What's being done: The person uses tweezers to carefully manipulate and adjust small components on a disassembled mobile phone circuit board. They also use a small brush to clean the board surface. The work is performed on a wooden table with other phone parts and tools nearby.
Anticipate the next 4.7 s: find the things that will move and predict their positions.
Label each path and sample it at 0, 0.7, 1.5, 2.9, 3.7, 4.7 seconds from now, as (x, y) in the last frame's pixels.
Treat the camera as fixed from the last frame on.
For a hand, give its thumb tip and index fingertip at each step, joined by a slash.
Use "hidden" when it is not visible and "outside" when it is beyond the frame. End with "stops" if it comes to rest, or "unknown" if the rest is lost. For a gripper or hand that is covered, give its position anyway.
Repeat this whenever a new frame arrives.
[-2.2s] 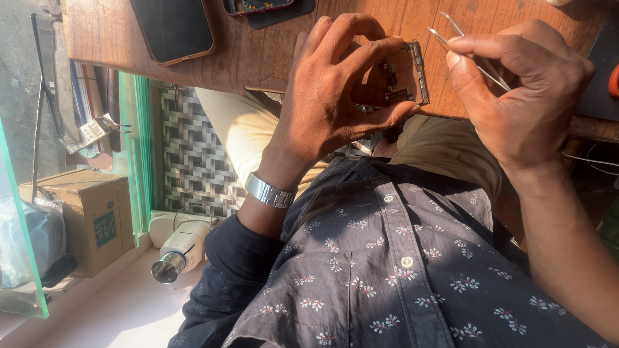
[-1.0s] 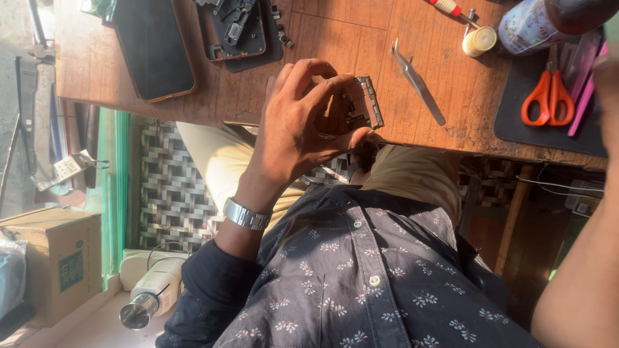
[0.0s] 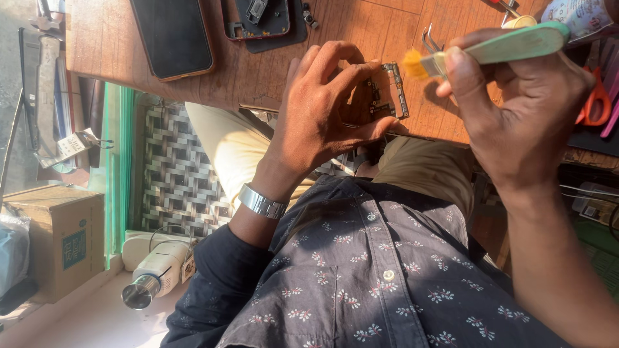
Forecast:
small green-handled brush: (486, 52) (436, 81) (437, 91) (447, 99) (458, 83) hidden
left hand: (394, 125)/(377, 66) (394, 127)/(376, 70) (390, 128)/(373, 70) (387, 134)/(377, 67) (385, 133)/(377, 71) (376, 125)/(373, 66)
right hand: (457, 71)/(453, 75) (422, 77)/(422, 74) (434, 95)/(423, 94) (424, 100)/(409, 99) (425, 85)/(420, 87) (608, 108)/outside

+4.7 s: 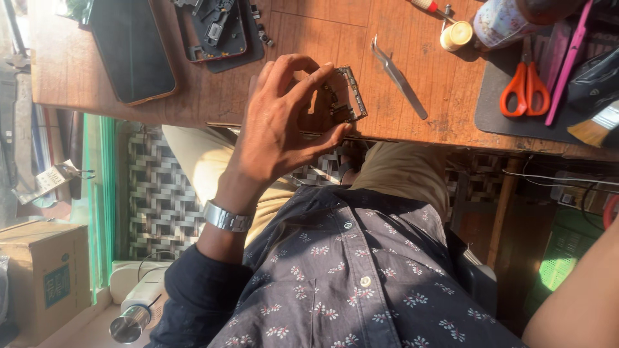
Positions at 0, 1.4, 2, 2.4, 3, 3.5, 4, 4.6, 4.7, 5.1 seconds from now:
metal tweezers: (399, 79) (438, 56) (383, 103) (375, 103) (367, 99) (365, 96) stops
phone circuit board: (341, 97) (358, 87) (357, 88) (357, 88) (355, 87) stops
left hand: (342, 128)/(330, 68) (363, 118)/(339, 64) (364, 118)/(333, 71) (362, 118)/(331, 73) (360, 116)/(329, 72) stops
right hand: (573, 94)/(586, 81) (445, 77)/(454, 52) (397, 128)/(391, 109) (393, 127)/(387, 107) (388, 123)/(378, 100) (387, 120)/(376, 98) (389, 120)/(375, 97) (386, 120)/(373, 97) (387, 118)/(374, 97) (388, 115)/(379, 100)

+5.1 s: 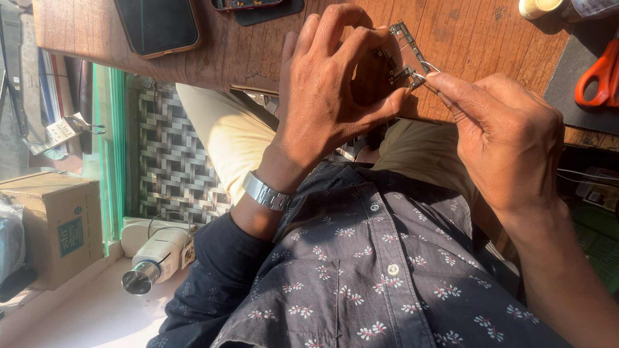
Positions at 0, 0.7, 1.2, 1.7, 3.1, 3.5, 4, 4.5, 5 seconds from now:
metal tweezers: (430, 72) (433, 74) (430, 70) (429, 70) (443, 69) stops
left hand: (404, 95)/(380, 38) (409, 96)/(384, 33) (407, 94)/(384, 34) (405, 95)/(381, 38) (397, 94)/(398, 27) (398, 94)/(399, 25) (398, 96)/(397, 27) stops
right hand: (446, 97)/(440, 77) (441, 100)/(439, 80) (438, 96)/(434, 75) (438, 92)/(435, 74) (449, 92)/(442, 82) (456, 92)/(445, 80) (460, 93)/(446, 79) (459, 88)/(444, 78) (453, 89)/(444, 77)

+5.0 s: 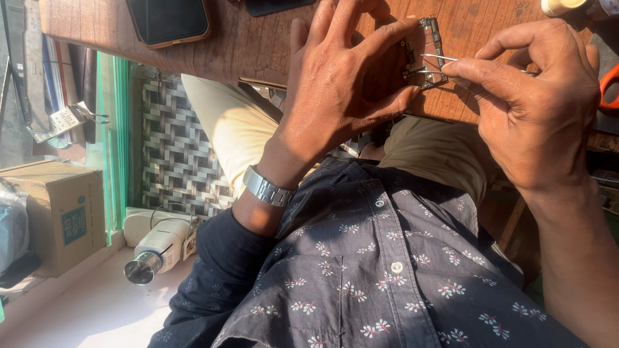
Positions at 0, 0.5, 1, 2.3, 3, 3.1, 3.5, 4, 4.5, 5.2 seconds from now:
metal tweezers: (457, 62) (462, 59) (470, 58) (468, 63) (476, 64) (476, 64) (479, 68) stops
left hand: (408, 94)/(408, 19) (408, 93)/(409, 19) (408, 92)/(408, 21) (409, 96)/(411, 23) (411, 94)/(408, 24) (410, 94)/(405, 25) (411, 95)/(404, 28) stops
right hand: (465, 84)/(456, 71) (466, 89)/(457, 72) (475, 91)/(461, 74) (474, 90)/(453, 80) (470, 92)/(458, 78) (475, 91)/(461, 79) (490, 93)/(466, 87) (488, 99)/(467, 93) (489, 97)/(462, 94) (499, 93)/(461, 89)

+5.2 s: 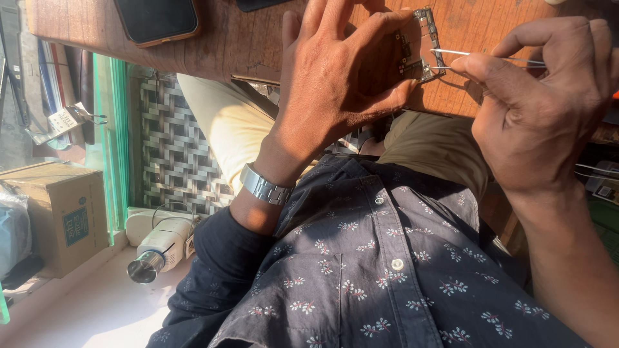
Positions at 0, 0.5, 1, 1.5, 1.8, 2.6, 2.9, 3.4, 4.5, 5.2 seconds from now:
metal tweezers: (482, 57) (480, 59) (482, 61) (488, 70) (476, 79) (479, 77) (481, 80) (478, 86) stops
phone circuit board: (419, 47) (417, 47) (416, 47) (414, 50) (409, 52) (416, 56) (418, 58) (421, 62) (425, 68) (426, 70)
left hand: (407, 87)/(398, 14) (408, 86)/(397, 14) (408, 87)/(397, 15) (406, 88)/(392, 20) (400, 88)/(398, 19) (400, 90)/(400, 28) (406, 94)/(402, 30) (410, 92)/(409, 32) (409, 97)/(409, 42) (411, 99)/(411, 44)
right hand: (504, 80)/(463, 77) (493, 91)/(470, 79) (500, 85)/(467, 83) (493, 97)/(476, 85) (465, 93)/(461, 89) (471, 96)/(467, 88) (473, 100)/(466, 91) (469, 101)/(465, 96) (473, 105)/(466, 97) (477, 102)/(465, 99)

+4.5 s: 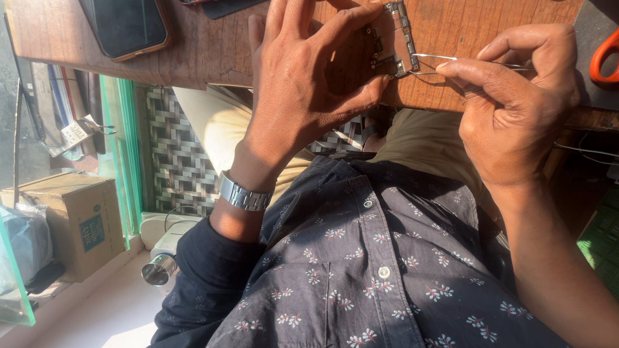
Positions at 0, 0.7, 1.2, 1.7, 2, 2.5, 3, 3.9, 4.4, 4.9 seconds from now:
metal tweezers: (462, 63) (461, 64) (459, 65) (459, 89) (455, 94) (458, 92) (464, 93) (454, 88) (454, 92) (445, 89)
phone circuit board: (391, 43) (393, 45) (394, 47) (393, 50) (394, 52) (398, 53) (403, 54) (401, 55) stops
left hand: (377, 81)/(367, 11) (381, 83)/(370, 13) (381, 86)/(368, 19) (387, 84)/(359, 8) (392, 85)/(359, 11) (400, 87)/(365, 10) (400, 88)/(367, 17) (401, 87)/(369, 14) (402, 87)/(369, 24) (395, 86)/(365, 21)
right hand: (458, 85)/(446, 76) (463, 82)/(446, 79) (457, 84)/(442, 80) (457, 110)/(433, 96) (450, 112)/(431, 97) (454, 108)/(439, 96) (462, 120)/(443, 97) (447, 105)/(441, 92) (444, 109)/(438, 92) (441, 108)/(431, 93)

